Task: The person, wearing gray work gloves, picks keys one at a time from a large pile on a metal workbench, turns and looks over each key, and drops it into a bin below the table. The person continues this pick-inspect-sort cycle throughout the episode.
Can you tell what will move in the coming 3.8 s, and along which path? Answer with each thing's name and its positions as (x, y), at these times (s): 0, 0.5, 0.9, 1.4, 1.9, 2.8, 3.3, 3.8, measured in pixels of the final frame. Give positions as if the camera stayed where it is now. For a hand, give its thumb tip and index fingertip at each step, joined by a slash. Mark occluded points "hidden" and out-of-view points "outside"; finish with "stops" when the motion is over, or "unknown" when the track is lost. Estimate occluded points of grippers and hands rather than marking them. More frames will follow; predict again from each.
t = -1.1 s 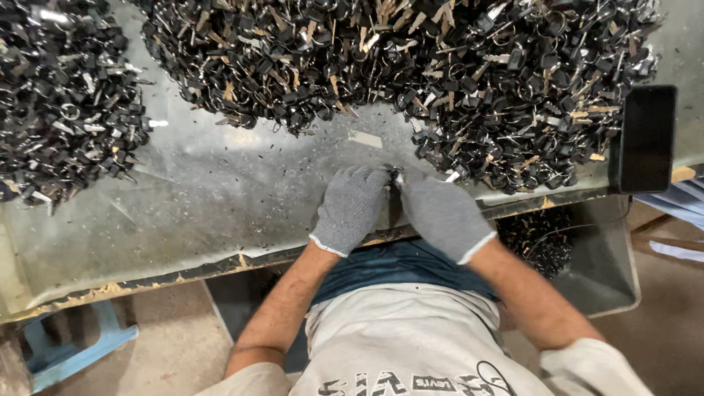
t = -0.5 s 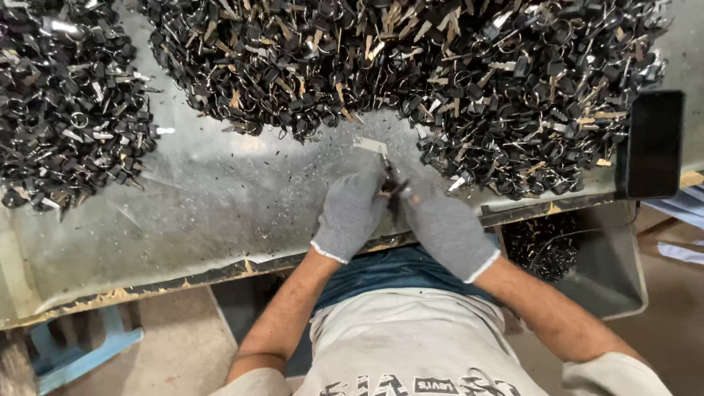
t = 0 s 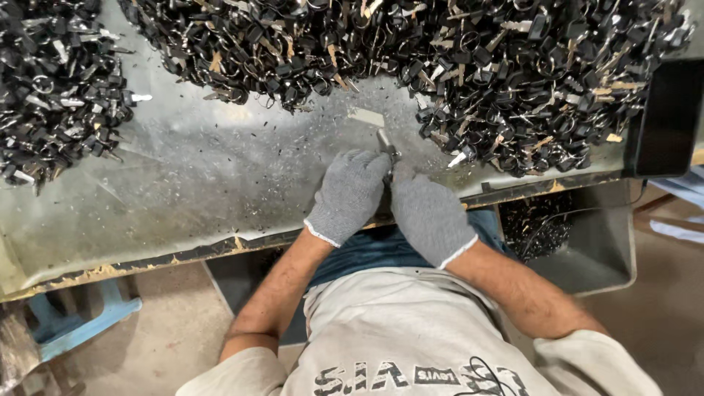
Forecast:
black-headed keys on a ring: (388, 150) (398, 161) (399, 158) (396, 160) hidden hidden hidden hidden
small metal pliers: (404, 171) (406, 175) (390, 181) (399, 168) (398, 187) (414, 176) (416, 174) (400, 159)
left hand: (379, 176)/(387, 163) (380, 173)/(374, 167) (375, 183)/(384, 167) (382, 181)/(382, 166) (398, 161)/(403, 139) (371, 177)/(360, 173) (392, 158)/(389, 138) (386, 173)/(380, 160)
right hand: (404, 190)/(411, 178) (415, 194)/(425, 169) (403, 193)/(411, 179) (406, 179)/(415, 173) (407, 200)/(417, 194) (417, 191)/(427, 182) (415, 190)/(428, 176) (409, 171)/(415, 158)

